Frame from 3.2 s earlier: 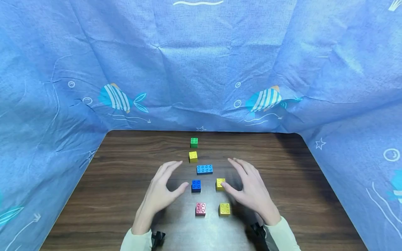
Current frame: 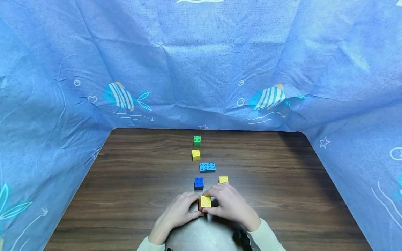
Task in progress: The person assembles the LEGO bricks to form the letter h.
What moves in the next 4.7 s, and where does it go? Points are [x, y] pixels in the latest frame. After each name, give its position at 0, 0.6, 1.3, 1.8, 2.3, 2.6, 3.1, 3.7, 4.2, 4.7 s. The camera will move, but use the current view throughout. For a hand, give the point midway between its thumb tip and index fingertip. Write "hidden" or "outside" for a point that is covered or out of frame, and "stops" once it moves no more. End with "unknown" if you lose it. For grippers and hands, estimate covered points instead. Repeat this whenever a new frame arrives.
red square LEGO brick: [200, 207] hidden hidden hidden hidden hidden hidden [165, 182] [163, 180] [162, 179]
yellow square LEGO brick: [205, 202] [204, 203] [204, 204] [204, 203] [204, 203] [204, 203] [203, 203] [162, 173] stops
left hand: [203, 210] [202, 211] [202, 211] [202, 211] [202, 211] [202, 211] [201, 210] [162, 180] [160, 178] [160, 175]
right hand: [203, 206] [202, 207] [201, 207] [201, 208] [201, 208] [201, 208] [200, 207] [216, 196] stops

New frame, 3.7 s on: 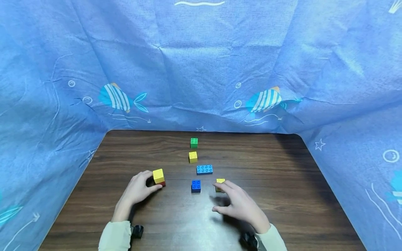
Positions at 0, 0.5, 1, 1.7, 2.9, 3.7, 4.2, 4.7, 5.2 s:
dark blue square LEGO brick: [196, 186] [196, 186] [196, 186] [196, 186] [199, 188] [209, 192] [209, 193] [207, 193] [206, 195]
yellow square LEGO brick: [220, 184] [220, 184] [220, 184] [220, 184] [221, 184] [221, 183] [219, 182] [213, 188] [211, 188]
left hand: [159, 183] [156, 180] [156, 178] [180, 170] [198, 190] [208, 195] stops
right hand: [213, 198] [216, 199] [217, 199] [219, 188] [221, 185] [221, 185] [219, 184] [213, 190] [211, 191]

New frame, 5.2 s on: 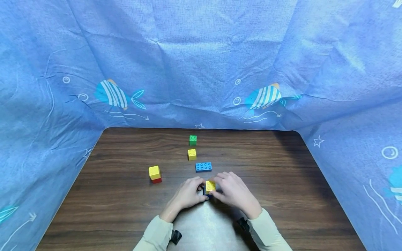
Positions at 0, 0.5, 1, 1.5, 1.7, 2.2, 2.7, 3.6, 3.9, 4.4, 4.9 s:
red square LEGO brick: [157, 181] [157, 181] [157, 181] [157, 181] [157, 181] [157, 181] [157, 181] [160, 181] [160, 184] [181, 194] hidden
yellow square LEGO brick: [155, 172] [155, 172] [155, 172] [155, 172] [155, 172] [155, 172] [155, 172] [155, 172] [158, 175] [179, 183] [186, 193]
dark blue square LEGO brick: [205, 192] [208, 194] [207, 194] hidden hidden hidden [211, 196] [233, 191] [231, 190] [226, 194] [223, 199]
yellow square LEGO brick: [210, 186] [210, 187] [209, 187] [209, 188] [209, 188] [209, 188] [214, 188] [238, 183] [236, 183] [230, 187] [229, 192]
left hand: [208, 194] [208, 194] [208, 195] [207, 195] [208, 196] [207, 196] [199, 189] [154, 174] [157, 175] [180, 186] [187, 197]
right hand: [210, 189] [210, 190] [210, 191] [209, 191] [209, 191] [207, 190] [212, 190] [238, 184] [236, 184] [230, 188] [228, 195]

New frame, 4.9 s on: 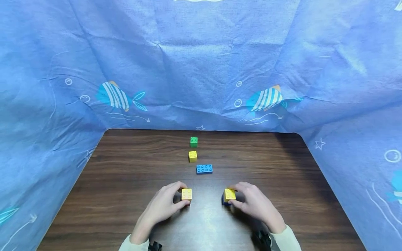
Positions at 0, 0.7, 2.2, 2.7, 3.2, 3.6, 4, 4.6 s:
yellow square LEGO brick: [187, 195] [189, 199] [189, 200] [188, 199] [188, 200] [188, 200] [189, 199] [200, 196]
light blue long LEGO brick: [205, 169] [205, 169] [205, 169] [204, 169] [204, 169] [208, 169] [212, 168] [222, 168]
left hand: [188, 199] [191, 204] [189, 204] [188, 205] [189, 207] [189, 207] [190, 204] [200, 202]
right hand: [229, 197] [226, 203] [210, 165] [207, 171] [207, 171] [211, 170] [216, 170] [225, 172]

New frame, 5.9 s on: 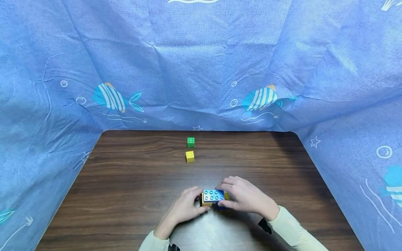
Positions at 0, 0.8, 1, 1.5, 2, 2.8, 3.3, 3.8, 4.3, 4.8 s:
left hand: [207, 206] [207, 207] [207, 207] [208, 208] [209, 207] [211, 200] stops

